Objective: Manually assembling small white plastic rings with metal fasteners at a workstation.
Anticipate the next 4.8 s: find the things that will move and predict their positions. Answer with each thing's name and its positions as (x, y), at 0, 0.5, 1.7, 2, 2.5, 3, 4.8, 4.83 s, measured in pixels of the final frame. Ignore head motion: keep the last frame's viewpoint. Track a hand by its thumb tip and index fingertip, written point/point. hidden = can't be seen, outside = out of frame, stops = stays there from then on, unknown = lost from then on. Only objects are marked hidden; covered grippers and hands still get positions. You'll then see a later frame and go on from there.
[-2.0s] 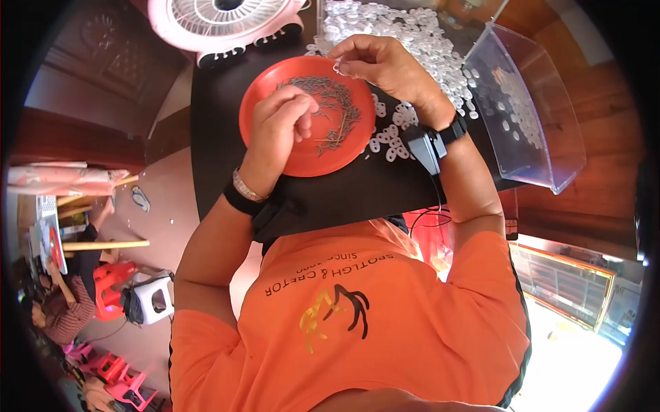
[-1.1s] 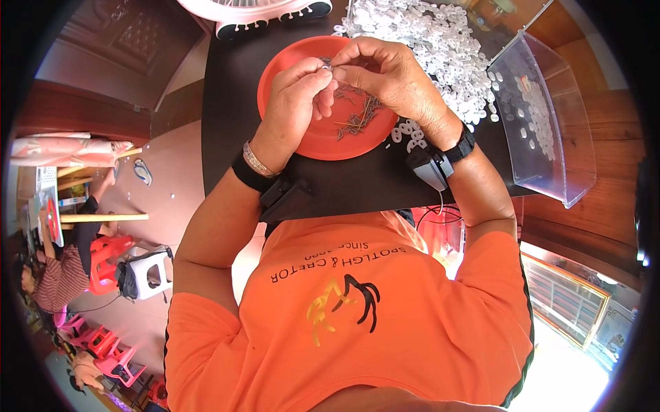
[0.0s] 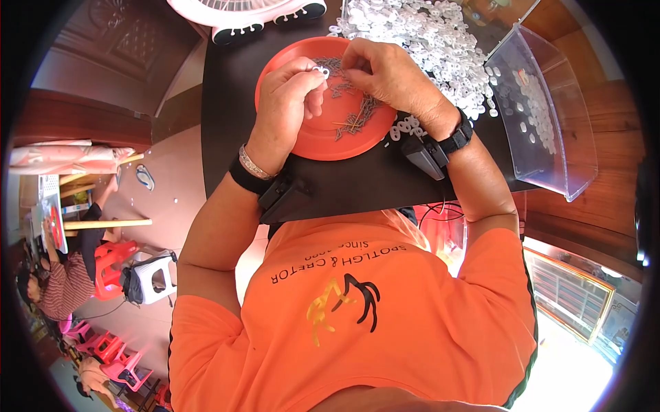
white plastic ring insert: (322, 72) (318, 69) (336, 84) (337, 84) (335, 84) (338, 90) (337, 84) (337, 83)
left hand: (315, 72)/(322, 88) (310, 71)/(318, 84) (333, 84)/(338, 97) (331, 85)/(337, 98) (332, 85)/(337, 97) (332, 89)/(338, 98) (332, 84)/(332, 100) (332, 84)/(333, 100)
right hand: (352, 74)/(351, 67) (353, 91)/(351, 86) (336, 67)/(338, 79) (338, 63)/(342, 78) (336, 67)/(342, 81) (334, 77)/(343, 90) (373, 48)/(362, 42) (369, 50)/(359, 45)

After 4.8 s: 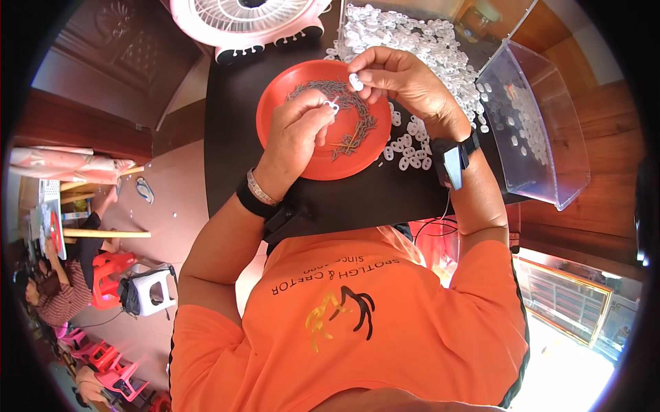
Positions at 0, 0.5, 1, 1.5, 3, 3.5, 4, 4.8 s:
white oval two-hole plastic shell: (356, 81) (342, 96) (342, 96) (342, 96) (328, 94) (326, 97) (325, 101) (326, 103)
left hand: (327, 107)/(328, 122) (326, 107)/(329, 123) (328, 107)/(330, 124) (329, 108)/(329, 124) (320, 101)/(327, 115) (317, 97)/(331, 105) (313, 97)/(323, 112) (312, 100)/(321, 121)
right hand: (362, 73)/(353, 69) (348, 87)/(339, 86) (345, 88)/(336, 87) (346, 88)/(337, 87) (332, 110)/(323, 90) (324, 115)/(317, 87) (323, 117)/(321, 98) (320, 121)/(317, 95)

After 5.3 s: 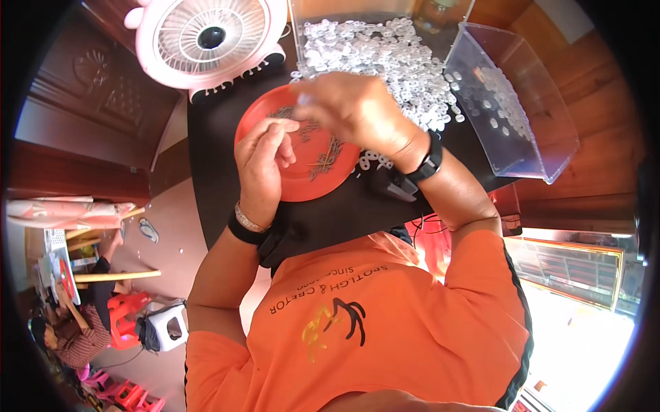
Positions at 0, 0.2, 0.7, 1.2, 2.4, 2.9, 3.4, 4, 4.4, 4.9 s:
white plastic ring insert: hidden hidden hidden (321, 97) (275, 117) (274, 116) (281, 118) (297, 126) (304, 127) (305, 127)
left hand: (275, 124)/(294, 132) (270, 123)/(290, 129) (277, 123)/(294, 130) (289, 123)/(303, 131) (271, 119)/(280, 129) (270, 119)/(278, 129) (276, 120)/(285, 131) (294, 127)/(301, 141) (300, 129)/(310, 139) (302, 131)/(312, 137)
right hand: (314, 106)/(309, 85) (433, 14)/outside (363, 97)/(364, 90) (326, 95)/(323, 94) (312, 128)/(305, 120) (317, 123)/(315, 117) (320, 139)/(317, 132) (307, 102)/(300, 99) (300, 108)/(294, 101) (301, 107)/(295, 101)

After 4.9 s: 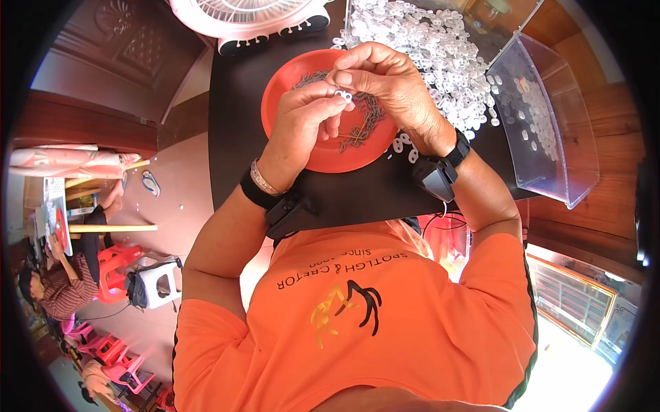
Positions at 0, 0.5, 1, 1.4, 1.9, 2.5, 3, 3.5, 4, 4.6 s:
white plastic ring insert: (343, 96) (339, 93) (344, 95) (339, 95) (337, 94) (337, 97) (336, 96) (316, 79) (317, 85) (321, 86)
small metal spring: (338, 88) (336, 85) (340, 87) (338, 87) (337, 86) (335, 89) (335, 89) (318, 72) (320, 78) (324, 79)
left hand: (339, 99)/(348, 107) (335, 95)/(344, 107) (338, 98)/(350, 106) (335, 97)/(342, 110) (335, 97)/(339, 111) (335, 98)/(339, 111) (334, 97)/(337, 111) (312, 81)/(320, 94) (314, 84)/(319, 100) (316, 88)/(322, 101)
right hand: (344, 74)/(339, 67) (341, 80)/(336, 74) (347, 77)/(341, 69) (348, 77)/(339, 70) (344, 83)/(337, 77) (340, 85)/(335, 82) (341, 90)/(343, 85) (365, 73)/(363, 68) (413, 67)/(411, 58) (403, 65)/(404, 62)

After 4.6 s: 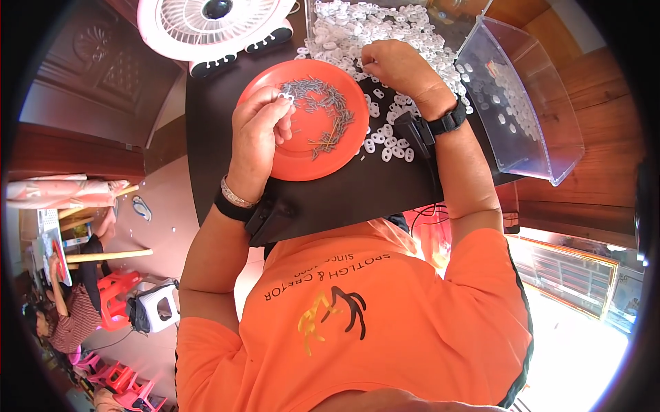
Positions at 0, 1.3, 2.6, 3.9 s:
left hand: (281, 100)/(289, 112) (287, 101)/(300, 107) (294, 103)/(303, 114) (288, 98)/(301, 107)
right hand: (369, 65)/(370, 62) (308, 86)/(304, 89) (310, 86)/(304, 82) (303, 112)/(298, 92)

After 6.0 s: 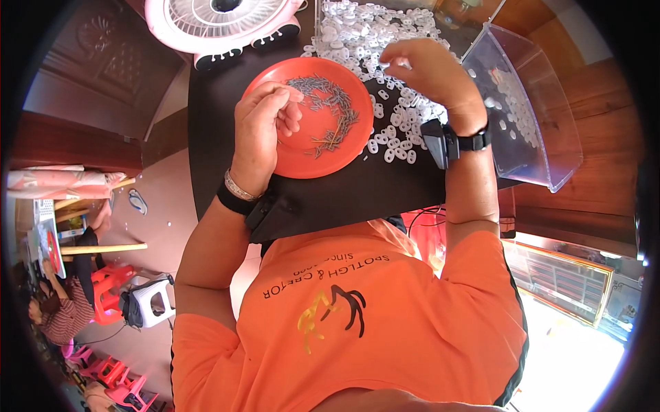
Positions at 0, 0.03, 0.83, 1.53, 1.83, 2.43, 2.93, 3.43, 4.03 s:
white plastic ring insert: hidden hidden (319, 86) (287, 84) (286, 85) (304, 94) stops
right hand: (389, 68)/(387, 58) (389, 73)/(387, 63) (328, 83)/(320, 78) (315, 99)/(309, 92) (322, 103)/(322, 97) (320, 84)/(315, 87) (319, 77)/(315, 82) (310, 83)/(314, 93) (311, 85)/(314, 95)

